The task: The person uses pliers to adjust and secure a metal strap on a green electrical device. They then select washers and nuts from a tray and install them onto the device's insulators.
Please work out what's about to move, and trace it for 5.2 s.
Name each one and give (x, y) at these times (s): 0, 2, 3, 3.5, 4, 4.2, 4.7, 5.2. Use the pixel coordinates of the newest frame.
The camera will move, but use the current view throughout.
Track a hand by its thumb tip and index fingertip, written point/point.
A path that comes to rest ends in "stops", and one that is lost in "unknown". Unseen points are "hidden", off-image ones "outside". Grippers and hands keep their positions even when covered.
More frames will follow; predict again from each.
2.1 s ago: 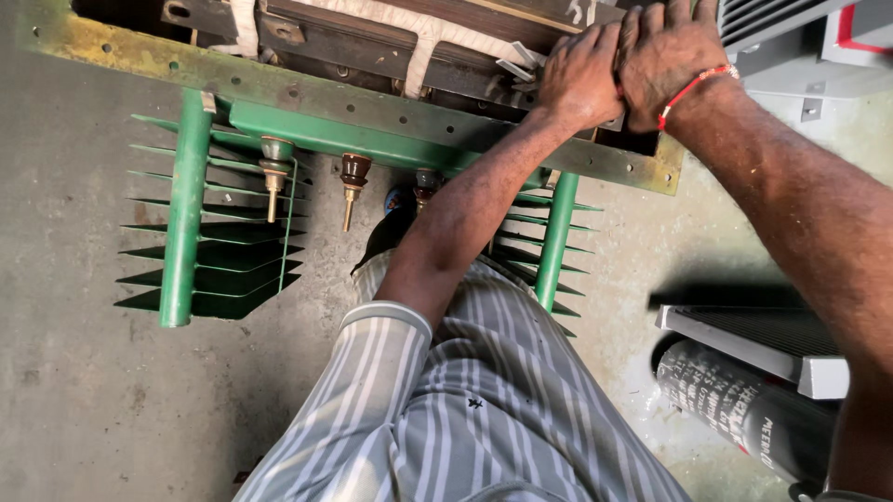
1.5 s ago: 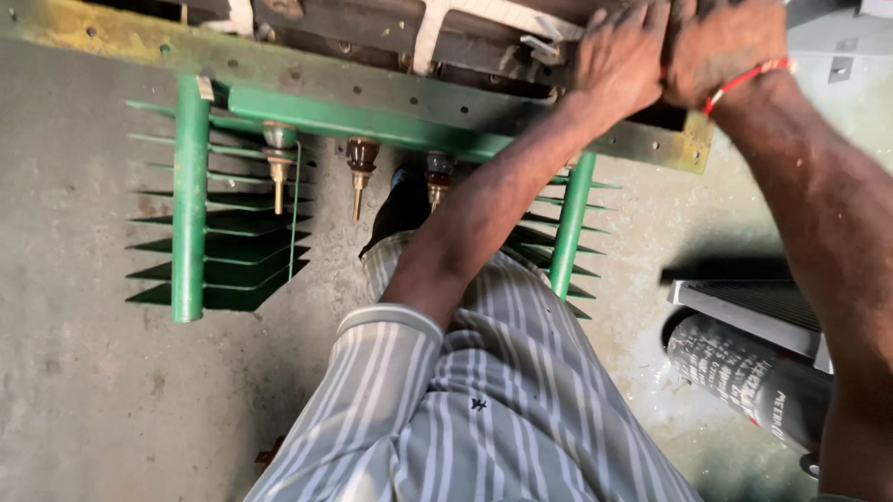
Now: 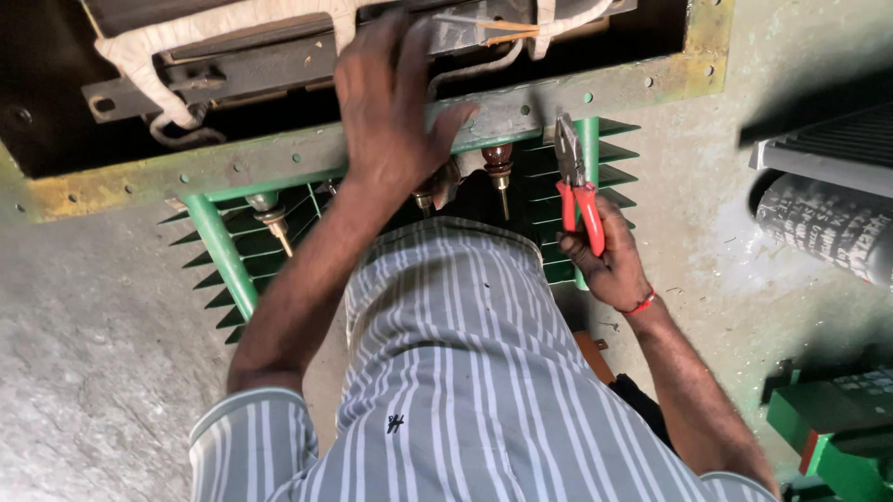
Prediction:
red-handled pliers: (576, 188) (487, 28) hidden hidden (559, 21) (514, 171) (599, 158) (679, 93)
left hand: (467, 113)/(423, 55) (518, 65)/outside unknown
right hand: (572, 243)/(580, 201) (548, 23)/outside unknown

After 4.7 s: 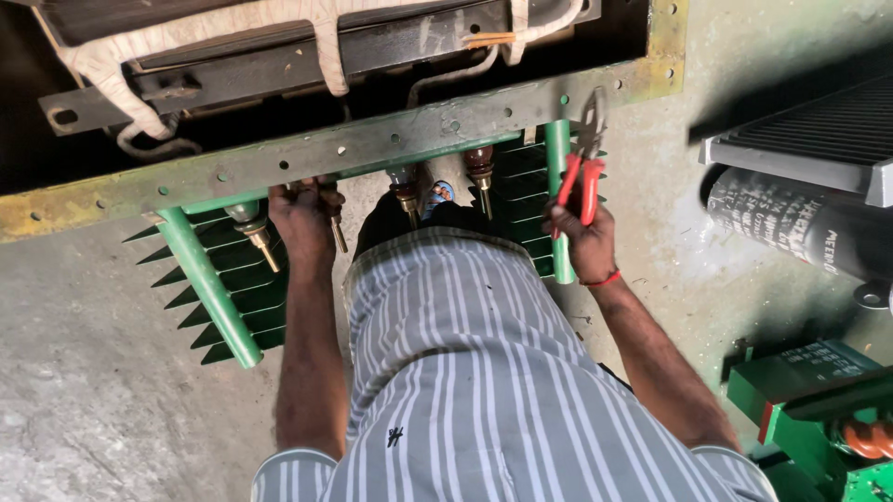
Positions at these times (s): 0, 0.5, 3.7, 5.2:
red-handled pliers: (585, 165) (658, 100) (618, 112) (618, 112)
white tape-wrapped wire lead: (565, 20) (565, 20) (554, 51) (548, 42)
left hand: (312, 176)/(310, 168) (361, 187)/(352, 172) (502, 15)/(497, 30) (471, 12)/(502, 55)
right hand: (560, 206)/(561, 188) (615, 135)/(681, 106) unknown

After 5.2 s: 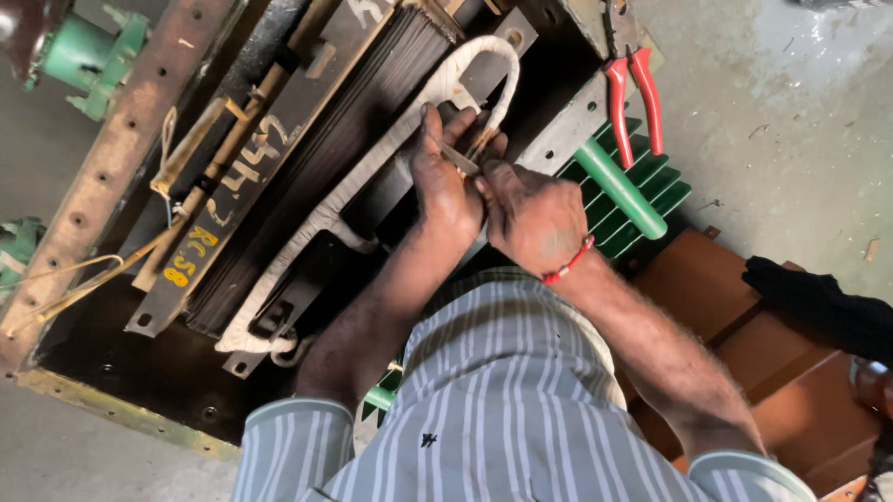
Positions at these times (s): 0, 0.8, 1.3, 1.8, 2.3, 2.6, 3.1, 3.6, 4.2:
small metal knife: (462, 162) hidden hidden (467, 191) (520, 171) (514, 204) (489, 157) (479, 204) (486, 151)
white tape-wrapped wire lead: (508, 70) (514, 76) (514, 72) (519, 81) (522, 95) (531, 100) (521, 97) (521, 100) (514, 98)
brown paper insulation scraps: hidden hidden hidden hidden hidden hidden hidden (449, 192) (437, 152)
left hand: (422, 111)/(474, 113) (421, 114)/(479, 113) (436, 126)/(484, 122) (434, 133)/(480, 128) (460, 136)/(483, 124) (434, 184)/(444, 162) (454, 132)/(455, 126) (430, 138)/(479, 148) (456, 106)/(465, 113)
right hand: (488, 174)/(493, 163) (509, 164)/(516, 158) (512, 184)/(512, 165) (489, 203)/(495, 194) (519, 205)/(533, 202) (517, 228)/(521, 195) (483, 169)/(484, 164) (489, 216)/(487, 211) (491, 169)/(496, 164)

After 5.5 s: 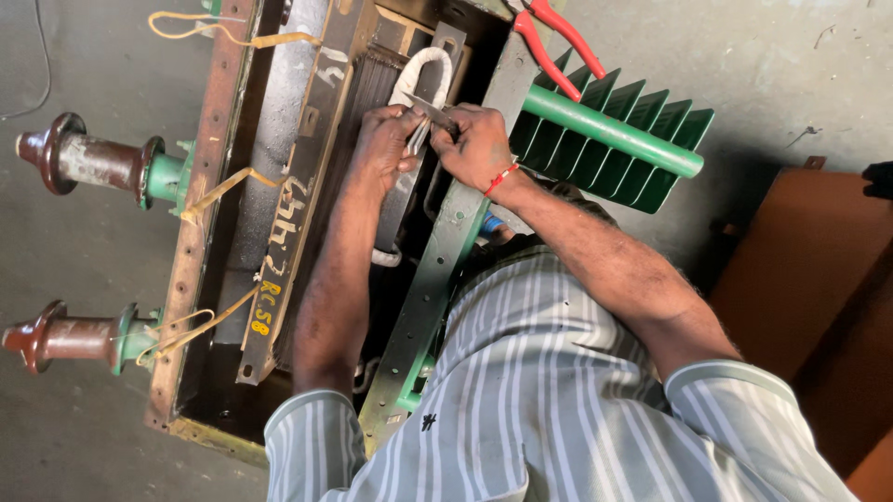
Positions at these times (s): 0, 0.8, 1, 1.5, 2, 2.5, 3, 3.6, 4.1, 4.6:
red-handled pliers: (539, 25) (539, 25) (539, 25) (539, 25) (539, 25) (539, 25) (520, 15) (487, 143) (466, 157) (467, 150)
small metal knife: (437, 116) (707, 256) (707, 238) outside hidden hidden hidden hidden hidden hidden
white tape-wrapped wire lead: (442, 70) (445, 77) (445, 77) (445, 77) (445, 77) (445, 77) (432, 63) (431, 51) stops
brown paper insulation scraps: hidden (454, 249) (536, 227) (777, 257) (649, 212) (649, 212) hidden hidden hidden hidden
left hand: (420, 100)/(421, 121) (458, 210)/(464, 222) (547, 206)/(550, 212) (783, 285)/(792, 227) (687, 235)/(678, 214) (398, 172)/(398, 178) (392, 130)/(397, 149) (410, 148)/(406, 161) (411, 158)/(410, 167) (414, 153)/(412, 166)
right hand: (437, 132)/(436, 126) (679, 249)/(679, 255) (692, 245)/(721, 236) outside outside outside (549, 75)/(545, 13) (555, 191)/(525, 183) (541, 211)/(496, 197) (541, 191)/(480, 181)

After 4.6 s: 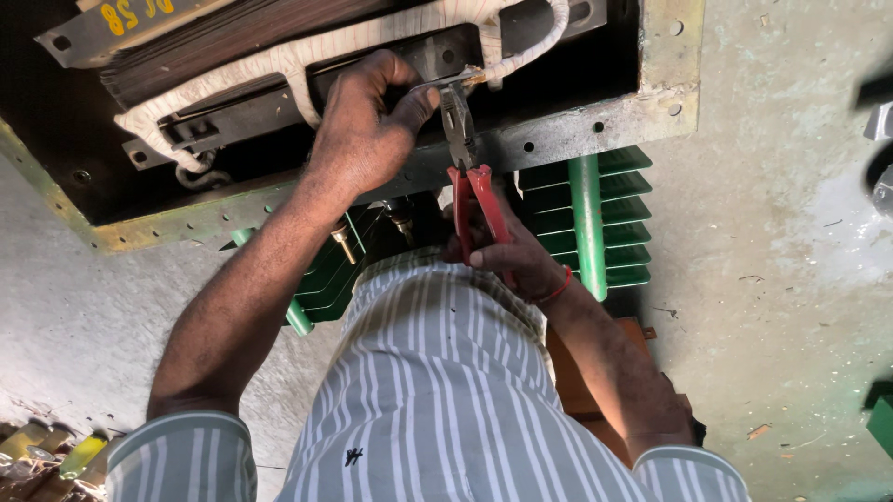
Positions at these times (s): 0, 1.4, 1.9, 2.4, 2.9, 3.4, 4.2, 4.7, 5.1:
red-handled pliers: (469, 174) (492, 161) (470, 173) (474, 155) (456, 159) (445, 178) (432, 153) (422, 144) (440, 145)
white tape-wrapped wire lead: (550, 38) (531, 20) (515, 19) (519, 13) (520, 12) (553, 16) outside outside outside
left hand: (432, 98)/(419, 105) (446, 122)/(459, 68) (441, 129)/(470, 99) (445, 102)/(483, 64) (427, 118)/(464, 73) (466, 107)/(435, 90) (457, 105)/(435, 53) (459, 93)/(459, 49) (476, 91)/(473, 33)
right hand: (482, 263)/(458, 184) (510, 252)/(482, 193) (521, 277)/(483, 202) (491, 250)/(481, 210) (474, 269)/(458, 216) (448, 275)/(427, 209) (437, 248)/(409, 219) (442, 239)/(425, 170) (478, 233)/(462, 170)

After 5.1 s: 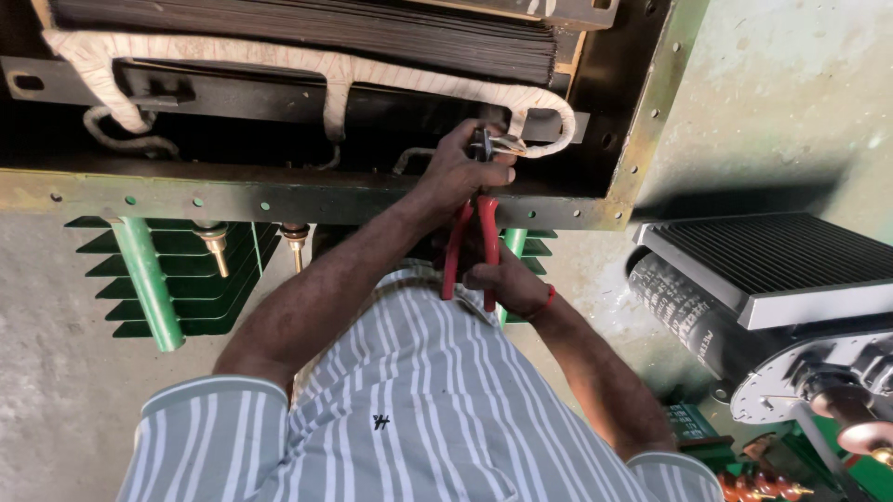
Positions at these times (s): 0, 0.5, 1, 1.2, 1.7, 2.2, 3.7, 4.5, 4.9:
red-handled pliers: (479, 206) (513, 212) (508, 202) (510, 202) (507, 206) (519, 215) (486, 208) (464, 219) (454, 212)
white tape-wrapped wire lead: (564, 131) (564, 129) (564, 129) (564, 129) (563, 130) (565, 126) (561, 143) stops
left hand: (511, 175)/(505, 129) (521, 194)/(520, 177) (520, 176)/(525, 159) (519, 179)/(524, 162) (541, 214)/(518, 202) (540, 233)/(516, 236) (532, 213)/(491, 166) (489, 213)/(459, 184) (484, 209)/(443, 177)
right hand: (474, 277)/(454, 219) (538, 302)/(482, 218) (523, 286)/(482, 209) (523, 288)/(480, 213) (517, 300)/(468, 252) (510, 309)/(494, 282) (472, 289)/(466, 277) (452, 307)/(416, 270) (440, 291)/(405, 247)

